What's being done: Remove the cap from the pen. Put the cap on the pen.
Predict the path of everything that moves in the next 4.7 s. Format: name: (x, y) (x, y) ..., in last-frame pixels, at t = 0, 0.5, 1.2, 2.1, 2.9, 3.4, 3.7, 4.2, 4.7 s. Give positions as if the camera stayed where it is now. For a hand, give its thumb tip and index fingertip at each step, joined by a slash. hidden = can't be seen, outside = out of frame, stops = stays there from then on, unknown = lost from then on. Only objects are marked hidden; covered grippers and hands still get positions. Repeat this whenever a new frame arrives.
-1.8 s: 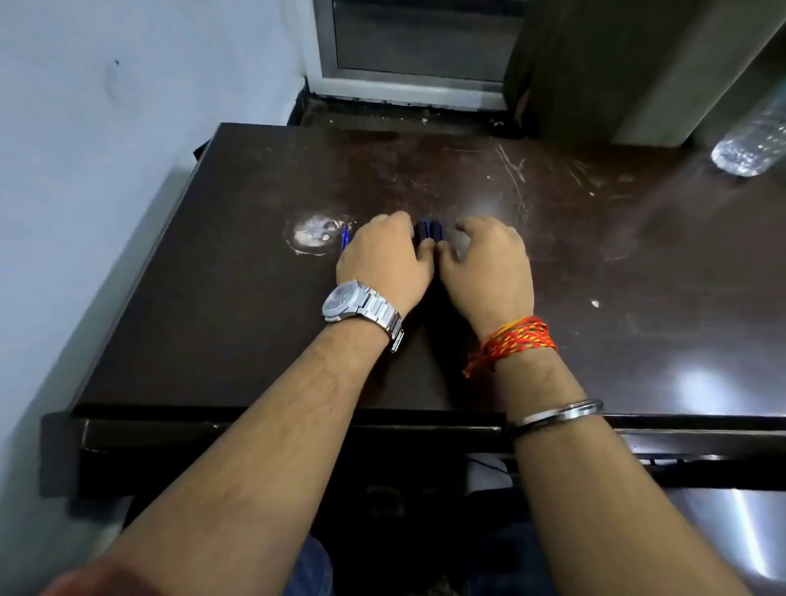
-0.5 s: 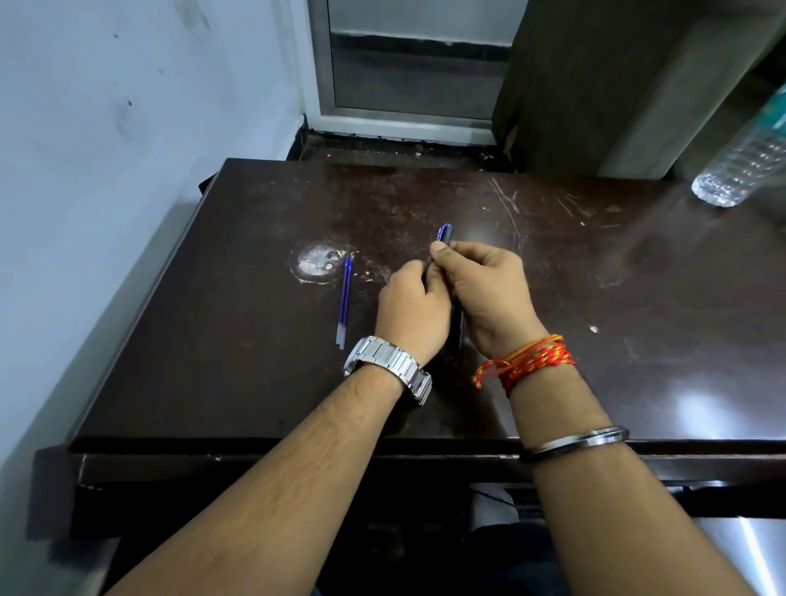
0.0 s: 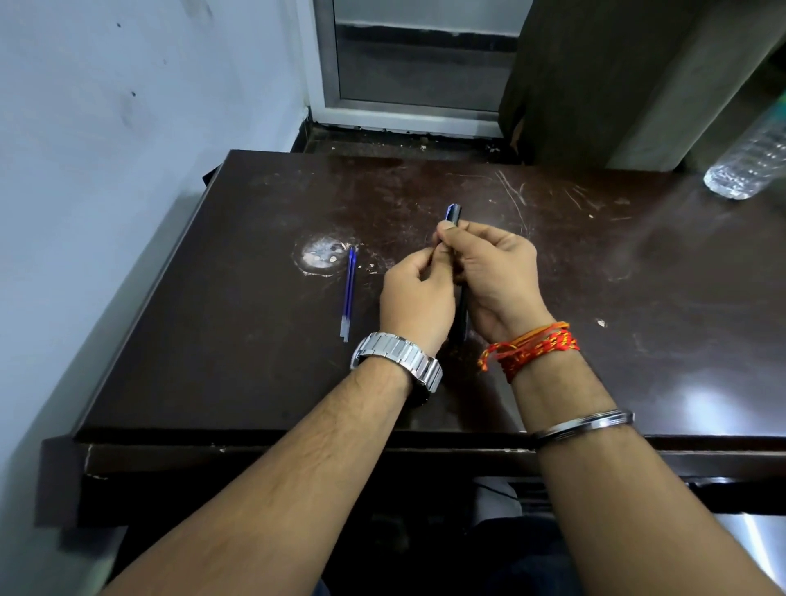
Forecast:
black pen barrel: (436, 256) (416, 283) (415, 298) (425, 304) (433, 287) (431, 287) (431, 285) (432, 283) (433, 289)
black pen cap with blue clip: (451, 220) (470, 213) (454, 264) (452, 275) hidden hidden hidden hidden hidden
black pen grip with blue tip: hidden (417, 246) (412, 252) (418, 252) (434, 244) (432, 243) (434, 246) (436, 241) (437, 247)
left hand: (448, 238)/(465, 260) (417, 271)/(425, 280) (428, 275)/(427, 281) (441, 274)/(446, 269) (446, 275)/(435, 272) (440, 275)/(432, 276) stops
right hand: (438, 230)/(436, 239) (462, 210)/(464, 216) (442, 264)/(460, 269) (464, 282)/(471, 262) (432, 244)/(425, 263) (424, 235)/(434, 239) (432, 228)/(438, 237) (449, 233)/(446, 227) (428, 243)/(441, 242)

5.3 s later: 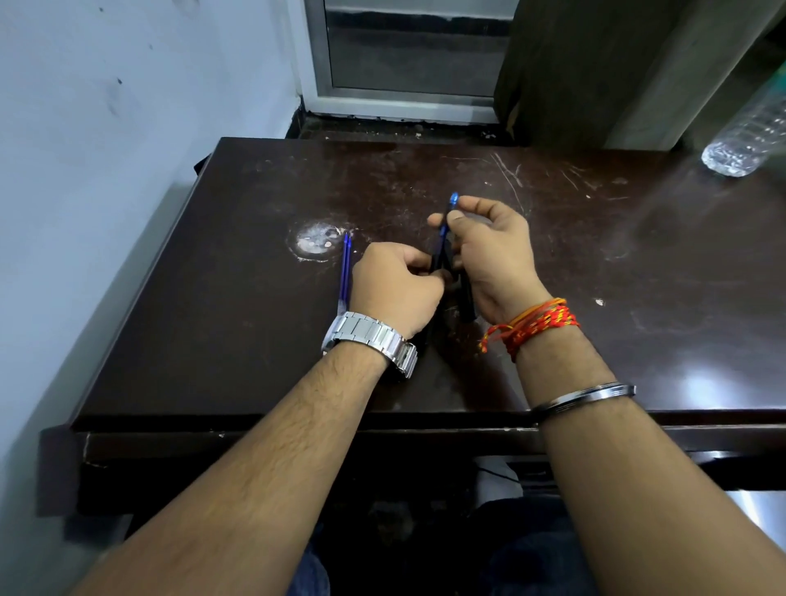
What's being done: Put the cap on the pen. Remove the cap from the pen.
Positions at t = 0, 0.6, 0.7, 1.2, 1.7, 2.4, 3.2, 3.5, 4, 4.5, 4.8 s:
black pen barrel: (436, 270) (420, 297) (421, 298) (421, 299) (424, 274) (425, 270) (418, 276) (418, 275) (417, 274) (416, 274) (410, 259)
black pen grip with blue tip: (450, 213) (455, 236) (453, 242) hidden hidden hidden hidden hidden hidden hidden hidden
blue ink refill: (442, 243) (423, 243) (422, 244) (424, 246) (427, 242) (449, 227) (455, 282) (453, 283) (452, 283) (450, 286) (449, 296)
left hand: (445, 269)/(440, 264) (431, 270)/(420, 280) (432, 271)/(419, 282) (436, 272)/(424, 283) (428, 276)/(427, 277) (448, 270)/(437, 287) (450, 280)/(422, 297) (449, 282)/(422, 294) (442, 283)/(417, 295) (434, 285)/(417, 295) (417, 272)/(425, 283)
right hand: (452, 216)/(455, 204) (452, 242)/(455, 243) (451, 246)/(454, 247) (446, 247)/(453, 250) (417, 239)/(424, 257) (448, 202)/(448, 221) (442, 257)/(460, 262) (441, 256)/(458, 257) (431, 266)/(452, 256) (426, 264)/(449, 257) (432, 238)/(431, 251)

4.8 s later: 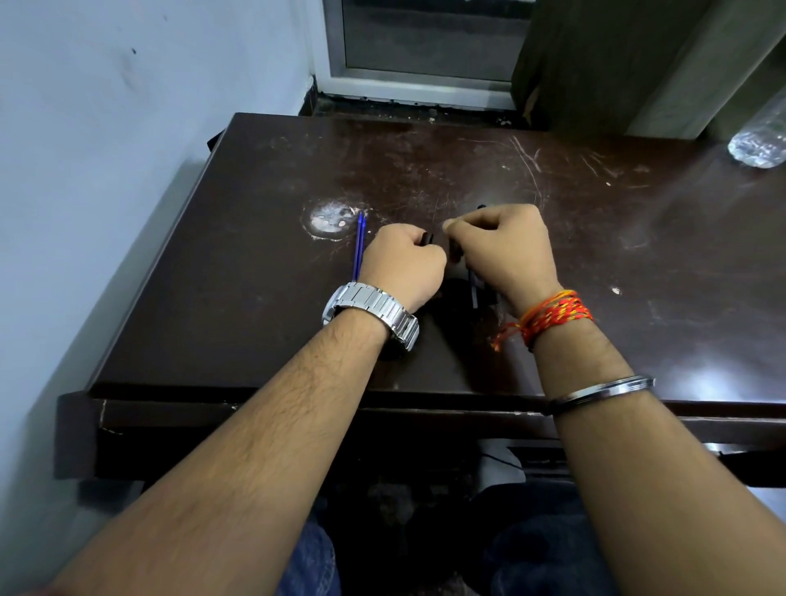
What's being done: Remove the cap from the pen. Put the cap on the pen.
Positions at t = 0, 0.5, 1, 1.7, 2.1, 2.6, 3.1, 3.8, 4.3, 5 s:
black pen barrel: (425, 241) (434, 293) (442, 294) (452, 295) (447, 296) (437, 273) (416, 254) (406, 268) (397, 270) (410, 232)
blue ink refill: (359, 251) (359, 251) (359, 251) (359, 251) (358, 233) (355, 231) (344, 232) (342, 188) (352, 171) (413, 169)
left hand: (432, 254)/(440, 265) (458, 275)/(433, 273) (461, 274)/(434, 279) (376, 254)/(359, 249) (369, 255)/(351, 249) (351, 250)/(341, 249) (353, 256)/(349, 256) (362, 189)/(367, 199) (367, 179)/(352, 176) (417, 218)/(412, 210)
right hand: (448, 219)/(448, 233) (490, 225)/(476, 233) (469, 225)/(464, 232) (454, 252)/(469, 256) (456, 266)/(469, 254) (440, 269)/(441, 262) (413, 254)/(420, 255) (406, 245)/(395, 256) (396, 253)/(391, 259) (419, 214)/(409, 204)

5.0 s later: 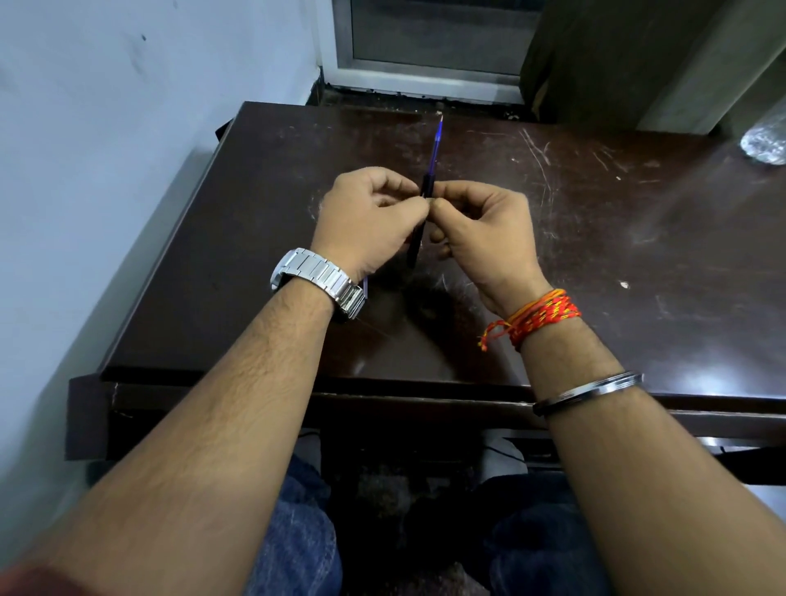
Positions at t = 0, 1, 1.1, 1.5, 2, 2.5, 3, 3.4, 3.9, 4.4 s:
black pen barrel: (420, 221) (416, 218) (417, 219) (421, 222) (445, 246) (444, 239) (443, 240) (445, 233) (458, 233) (452, 230)
black pen grip with blue tip: hidden (481, 227) (480, 228) (480, 229) (507, 130) (479, 143) (477, 149) (476, 152) (469, 171) (465, 169)
blue ink refill: (435, 150) (418, 151) (418, 152) (423, 155) (463, 197) (460, 194) (455, 197) (459, 194) hidden hidden
left hand: (428, 207)/(422, 199) (425, 223)/(422, 208) (426, 223)/(424, 209) (428, 226)/(423, 209) (442, 267)/(450, 256) (445, 262)/(450, 248) (444, 261)/(449, 248) (447, 251)/(450, 241) (460, 245)/(464, 233) (462, 245)/(446, 228)
right hand: (429, 203)/(420, 194) (495, 231)/(496, 225) (489, 234)/(494, 224) (480, 230)/(497, 234) (497, 146)/(494, 160) (474, 161)/(471, 175) (472, 164)/(467, 180) (473, 171)/(466, 180) (463, 187)/(465, 196) (456, 184)/(464, 177)

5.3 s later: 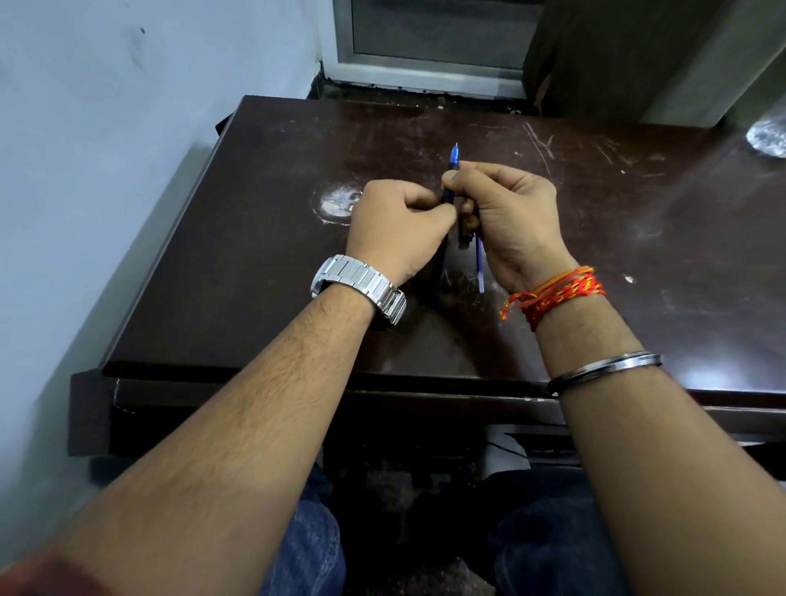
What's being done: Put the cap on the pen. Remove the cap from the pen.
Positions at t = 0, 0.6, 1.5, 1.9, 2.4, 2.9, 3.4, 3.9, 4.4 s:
black pen barrel: (445, 227) (444, 231) (461, 232) (457, 234) (442, 233) (444, 247) (443, 243) (459, 242) (453, 240)
black pen cap with blue clip: (464, 234) (464, 234) (464, 234) (464, 234) (464, 234) (466, 217) (471, 191) (493, 145) (462, 156)
black pen grip with blue tip: (452, 167) (451, 166) (452, 169) (447, 168) (432, 177) (439, 196) (439, 191) (462, 197) hidden
left hand: (460, 206)/(452, 216) (467, 204)/(448, 205) (460, 214)/(454, 209) (459, 211)/(442, 219) (446, 211)/(436, 213) (455, 226)/(435, 230) (451, 228)/(435, 233) (458, 239)/(455, 249) (455, 221)/(461, 241)
right hand: (444, 180)/(450, 176) (442, 179)/(449, 176) (448, 179)/(444, 180) (437, 178)/(446, 175) (501, 182)/(494, 187) (449, 219)/(461, 224) (467, 197)/(468, 214) (492, 160)/(475, 158) (466, 174)/(453, 149)

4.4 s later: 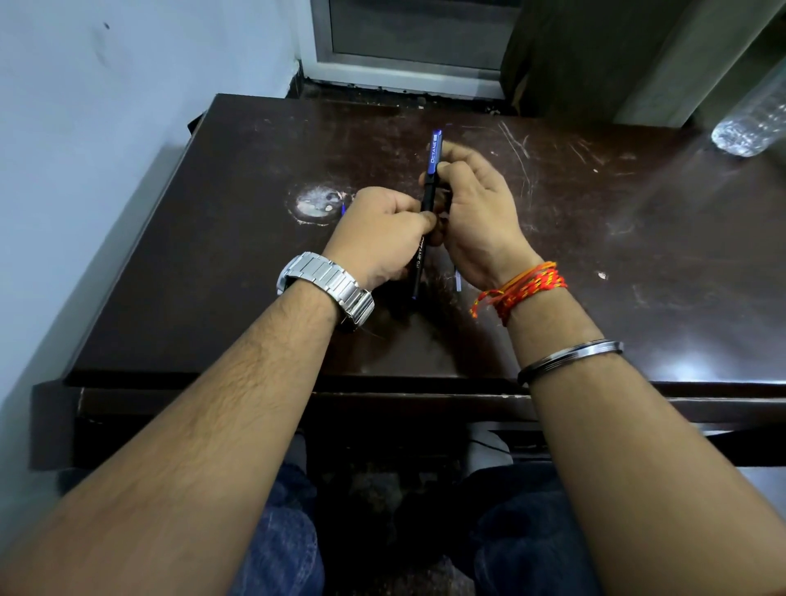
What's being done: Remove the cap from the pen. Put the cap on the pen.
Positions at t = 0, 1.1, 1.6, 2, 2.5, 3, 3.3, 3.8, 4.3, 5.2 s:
black pen barrel: (422, 240) (382, 231) (325, 232) (329, 227) stops
black pen cap with blue clip: (435, 155) (393, 162) (328, 204) stops
black pen: hidden hidden hidden hidden (481, 234) (418, 193) (412, 195) (423, 184) (408, 218) (425, 241)
black pen cap: hidden hidden hidden (475, 196) (477, 209) (428, 147) (432, 158) (444, 138) (472, 195) hidden
left hand: (431, 220)/(438, 240) (394, 193)/(402, 219) (338, 216)/(314, 228) (362, 237)/(326, 235) (361, 218)/(325, 232) (425, 203)/(420, 191) (417, 204)/(418, 212) (434, 167)/(422, 216) (421, 216)/(414, 241) (451, 233)/(430, 233)
right hand: (441, 173)/(428, 148) (433, 186)/(438, 132) (449, 197)/(431, 199) (460, 216)/(462, 227) (481, 232)/(493, 230) (416, 185)/(416, 190) (417, 164)/(419, 185) (431, 148)/(422, 169) (460, 191)/(473, 200) (430, 157)/(437, 209)

